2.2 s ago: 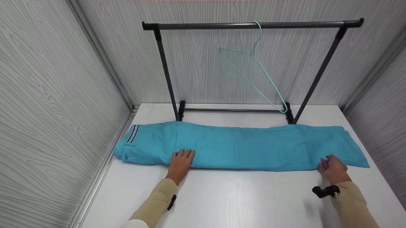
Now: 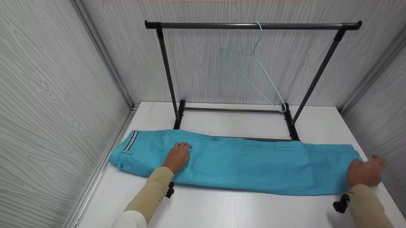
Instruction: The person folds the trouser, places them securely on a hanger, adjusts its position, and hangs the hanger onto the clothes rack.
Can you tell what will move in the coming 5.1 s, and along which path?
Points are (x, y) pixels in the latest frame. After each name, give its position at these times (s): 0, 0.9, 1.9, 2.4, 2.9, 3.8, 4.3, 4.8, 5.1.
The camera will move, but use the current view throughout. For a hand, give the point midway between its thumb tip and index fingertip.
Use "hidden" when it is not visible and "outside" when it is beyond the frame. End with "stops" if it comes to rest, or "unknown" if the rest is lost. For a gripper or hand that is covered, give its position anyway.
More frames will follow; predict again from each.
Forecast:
left hand: (188, 147) (196, 139) (192, 130) (183, 135) (144, 151) (124, 163) (126, 162) (126, 150) (132, 135)
right hand: (361, 155) (288, 148) (303, 137) (319, 154) (336, 166) (316, 162) (285, 160) (275, 163) (266, 160)

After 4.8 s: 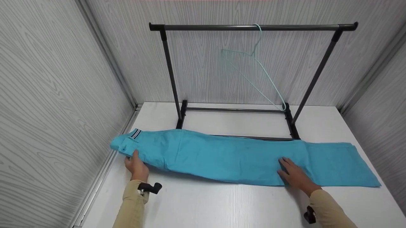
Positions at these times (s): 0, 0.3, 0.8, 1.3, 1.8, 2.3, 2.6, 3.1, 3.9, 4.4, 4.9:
turquoise trousers: (243, 161) (242, 162) (239, 166) (236, 165) (239, 152) (241, 158) (248, 150) (254, 156) (258, 164) (251, 164) (238, 165)
left hand: (130, 148) (136, 134) (167, 123) (217, 138) (258, 162) (264, 195) (227, 187) (209, 183) (205, 168) (195, 162) (176, 166)
right hand: (275, 162) (267, 158) (251, 148) (251, 137) (263, 134) (263, 141) (271, 130) (283, 144) (281, 159) (269, 156) (255, 158)

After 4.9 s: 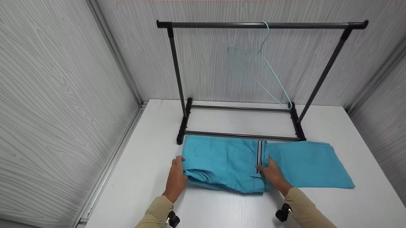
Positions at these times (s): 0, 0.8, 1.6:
right hand: (259, 156) (266, 141) (270, 153)

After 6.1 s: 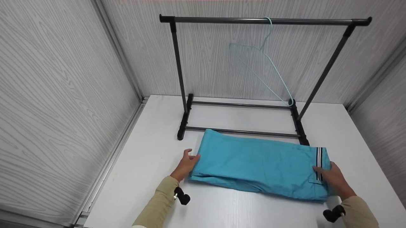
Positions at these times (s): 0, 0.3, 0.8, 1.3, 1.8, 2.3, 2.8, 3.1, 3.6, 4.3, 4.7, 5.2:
turquoise trousers: (260, 166) (258, 164) (245, 164) stops
left hand: (193, 150) (195, 149) (182, 150) (224, 158) (215, 157) (201, 148) (208, 157) (210, 164) stops
right hand: (318, 161) (313, 157) (299, 152) (243, 157) (249, 161) (269, 155) (268, 156) unknown

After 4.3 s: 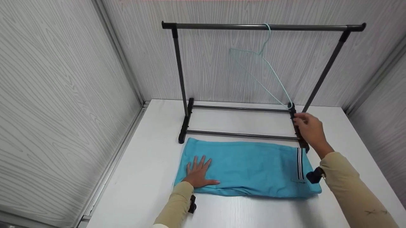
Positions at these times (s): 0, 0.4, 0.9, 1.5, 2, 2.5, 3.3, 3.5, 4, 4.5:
mint green wire hanger: (261, 66) (261, 66) (257, 66) (257, 60) (255, 116) (261, 144) (261, 161) (259, 164) stops
right hand: (292, 113) (283, 89) (274, 92) (273, 94) (263, 145) (264, 169) (257, 192) (255, 197) (262, 165) (254, 165)

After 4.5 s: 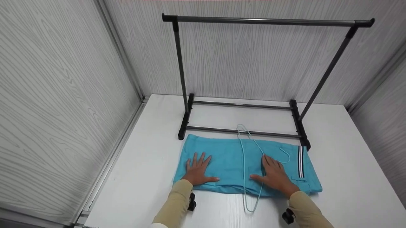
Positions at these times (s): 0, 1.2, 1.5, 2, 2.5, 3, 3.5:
turquoise trousers: (240, 166) (240, 166) (240, 166) (245, 167) (246, 166) (248, 166) (253, 165)
left hand: (211, 164) (212, 164) (205, 159) (180, 161) (189, 153) (216, 146) (241, 153)

